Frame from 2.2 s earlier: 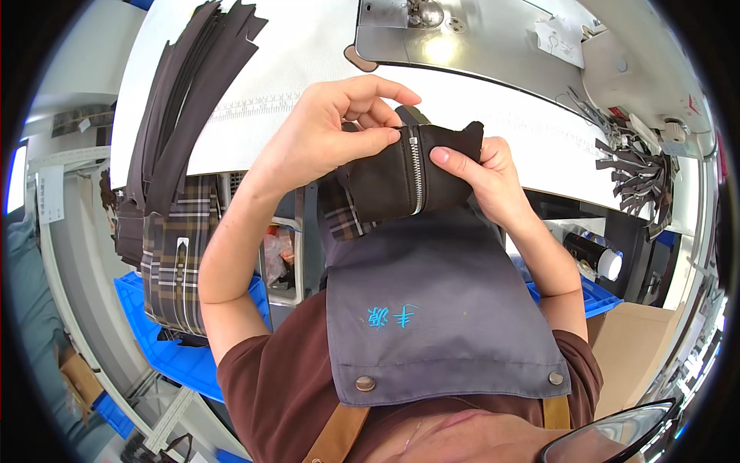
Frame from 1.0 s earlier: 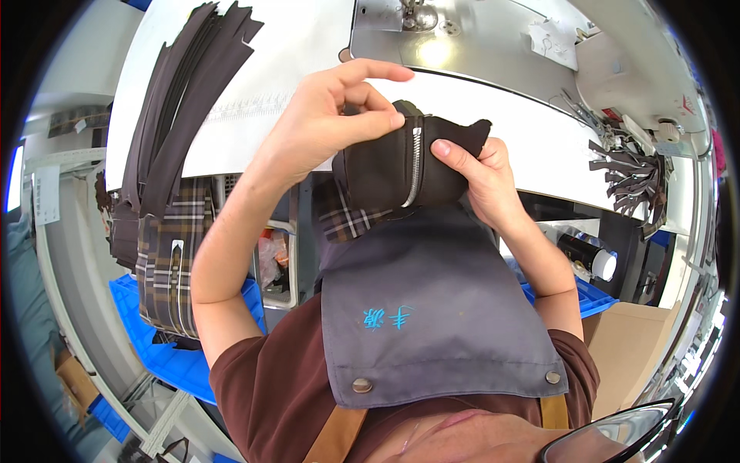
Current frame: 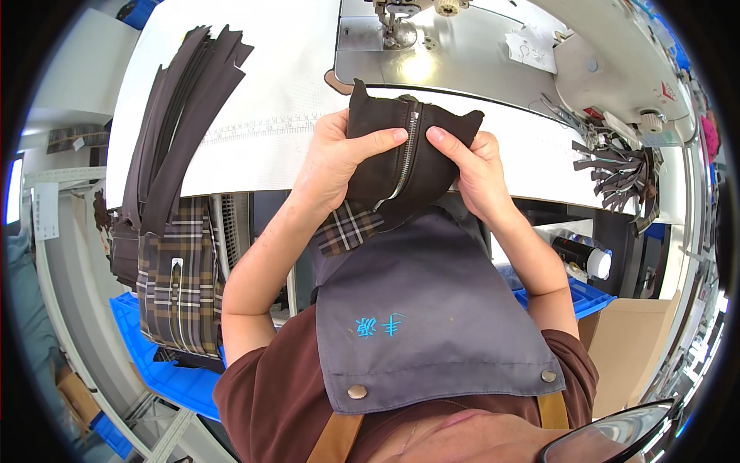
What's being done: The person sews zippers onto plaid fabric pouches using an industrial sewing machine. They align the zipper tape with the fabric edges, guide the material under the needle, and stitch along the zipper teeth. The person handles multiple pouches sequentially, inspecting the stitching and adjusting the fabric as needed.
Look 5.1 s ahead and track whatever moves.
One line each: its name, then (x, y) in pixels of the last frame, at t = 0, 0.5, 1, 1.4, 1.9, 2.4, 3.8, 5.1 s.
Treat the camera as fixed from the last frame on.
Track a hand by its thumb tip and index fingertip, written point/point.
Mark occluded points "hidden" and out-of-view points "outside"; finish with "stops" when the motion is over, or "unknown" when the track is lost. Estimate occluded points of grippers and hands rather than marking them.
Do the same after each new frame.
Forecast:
brown and plaid zippered pouch panel: (401, 164) (402, 165) (409, 169) (410, 164) (408, 162) (409, 165) (407, 164) (434, 158)
left hand: (401, 133)/(399, 118) (404, 134)/(403, 122) (416, 141)/(413, 130) (413, 139)/(411, 126) (408, 133)/(406, 118) (398, 129)/(402, 122) (388, 123)/(397, 112) (387, 222)/(379, 218)
right hand: (433, 131)/(416, 132) (431, 133)/(415, 136) (412, 114)/(409, 119) (439, 86)/(414, 109) (427, 126)/(422, 117) (422, 131)/(420, 121) (435, 130)/(422, 118) (509, 126)/(507, 105)

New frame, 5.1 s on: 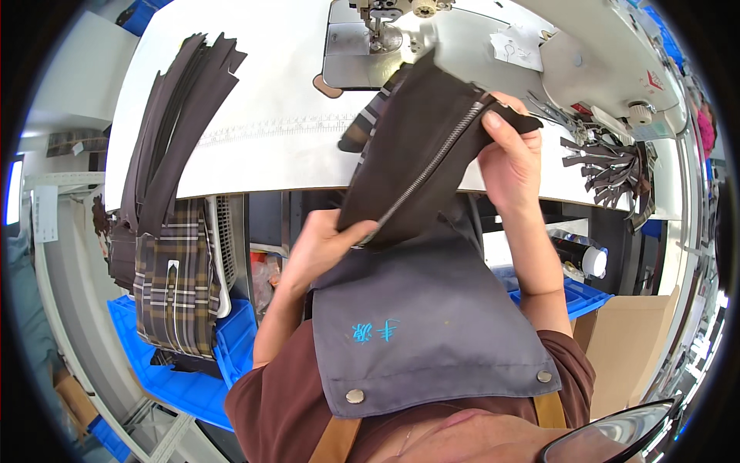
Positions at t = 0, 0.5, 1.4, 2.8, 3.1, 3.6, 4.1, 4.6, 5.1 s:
brown and plaid zippered pouch panel: (419, 156) (338, 185) (334, 116) (383, 151) (449, 117) (335, 150) (345, 120) (339, 115) (342, 111)
left hand: (376, 221)/(369, 218) (256, 203)/(281, 163) (324, 201)/(340, 184) (402, 143)/(420, 117) (535, 57)/(499, 53) (275, 68)/(279, 61) (275, 55)/(270, 19) (305, 199)/(329, 119) (306, 117)/(325, 81)
right hand: (491, 121)/(488, 101) (436, 196)/(405, 166) (430, 227)/(415, 209) (547, 184)/(537, 170) unknown

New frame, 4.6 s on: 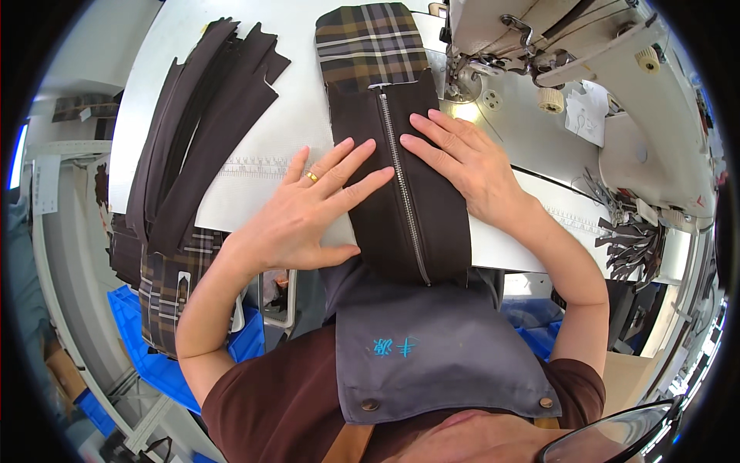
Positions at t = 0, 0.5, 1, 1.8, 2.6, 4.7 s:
brown and plaid zippered pouch panel: (395, 162) (402, 160) (412, 158) (445, 168) stops
left hand: (345, 246)/(388, 169) (357, 156)/(388, 121) (377, 140)/(403, 114) (416, 134)/(447, 118) (421, 136)/(450, 121) (421, 119)/(453, 106)
right hand: (443, 165)/(406, 135) (439, 173)/(412, 131) (464, 115)/(440, 88) (472, 100)/(474, 91) (515, 125)/(510, 111) (718, 219)/(715, 211)

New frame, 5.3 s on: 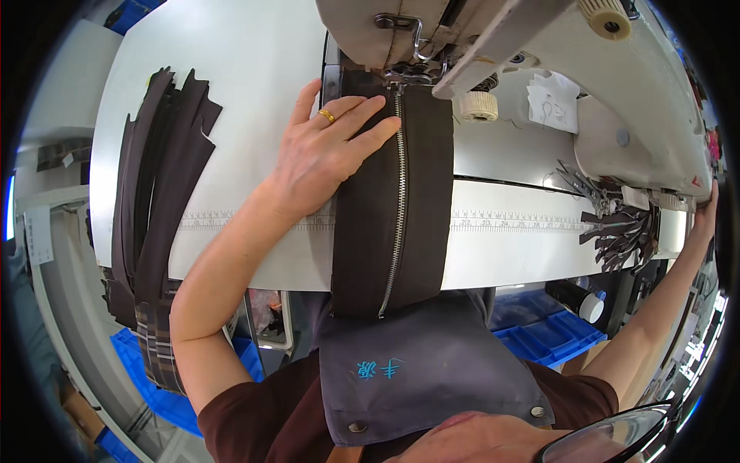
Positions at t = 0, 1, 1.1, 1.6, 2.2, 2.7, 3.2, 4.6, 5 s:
left hand: (360, 140)/(391, 120) (359, 136)/(392, 116) (358, 134)/(392, 112) (360, 137)/(391, 112) (361, 136)/(395, 109) (356, 139)/(389, 111) (362, 131)/(391, 107) (352, 120)/(386, 99) (351, 120)/(381, 99)

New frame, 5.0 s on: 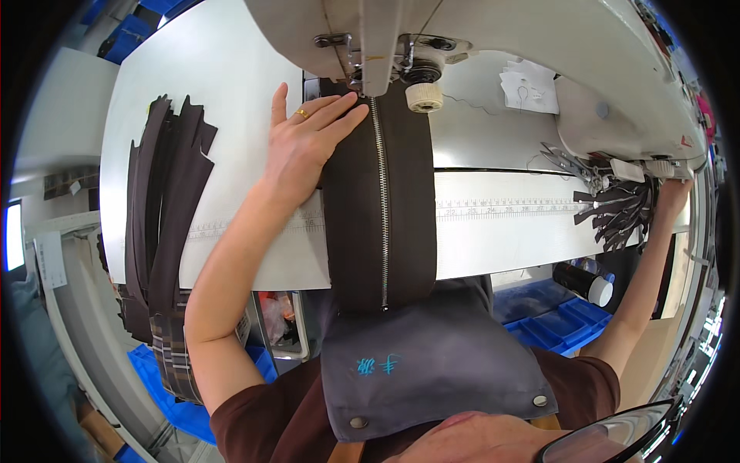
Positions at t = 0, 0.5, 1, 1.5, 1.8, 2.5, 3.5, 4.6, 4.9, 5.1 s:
brown and plaid zippered pouch panel: (382, 188) (379, 189) (351, 210) (350, 209) (350, 207) (347, 208) (351, 242) (291, 247) (299, 251) (303, 301)
metal thread snips: (572, 166) (572, 166) (572, 166) (572, 162) (420, 169) (384, 174) (377, 197) (569, 194) stops
left hand: (335, 128)/(360, 106) (332, 149)/(356, 125) (324, 252)/(336, 231) (324, 250)/(339, 229) (326, 249)/(340, 229) (324, 251)/(338, 234) (321, 281)/(333, 275) (310, 279)/(287, 264) (321, 286)/(304, 245) (313, 299)/(310, 264)
right hand: (706, 157)/(704, 151) (705, 151)/(698, 146) (658, 164)/(665, 147) (570, 154)/(566, 143) (425, 181)/(425, 153) (393, 188)/(383, 159) (381, 211)/(383, 196) (441, 176)/(438, 149) (401, 222)/(361, 179) (382, 246)/(336, 223)

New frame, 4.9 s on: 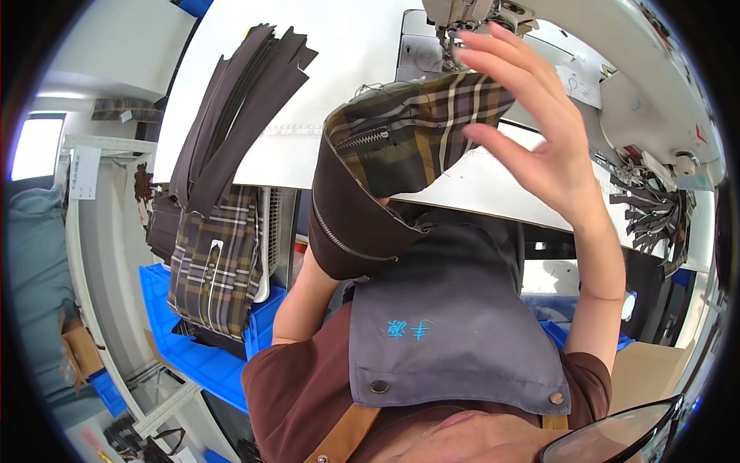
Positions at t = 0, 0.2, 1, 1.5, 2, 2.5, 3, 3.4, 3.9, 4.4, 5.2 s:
brown and plaid zippered pouch panel: (370, 162) (370, 193) (448, 186) (433, 189) (434, 196) (435, 194) (438, 195) (442, 187) (443, 184) (444, 179) (163, 346)
left hand: (383, 197)/(375, 161) (380, 193)/(385, 161) (435, 208)/(434, 186) (422, 205)/(403, 180) (395, 233)/(405, 234) (397, 231)/(405, 228) (416, 163)/(424, 144) (434, 183)/(436, 157) (434, 179)/(434, 157) (439, 173)/(436, 154) (171, 363)/(163, 355)
right hand: (478, 125)/(462, 68) (453, 157)/(421, 124) (457, 214)/(449, 185) (450, 228)/(438, 198) (457, 227)/(443, 201) (457, 225)/(449, 201) (444, 189)/(443, 182) (452, 170)/(447, 168) (465, 154)/(452, 166) (463, 164)/(456, 165) (439, 122)/(424, 100)

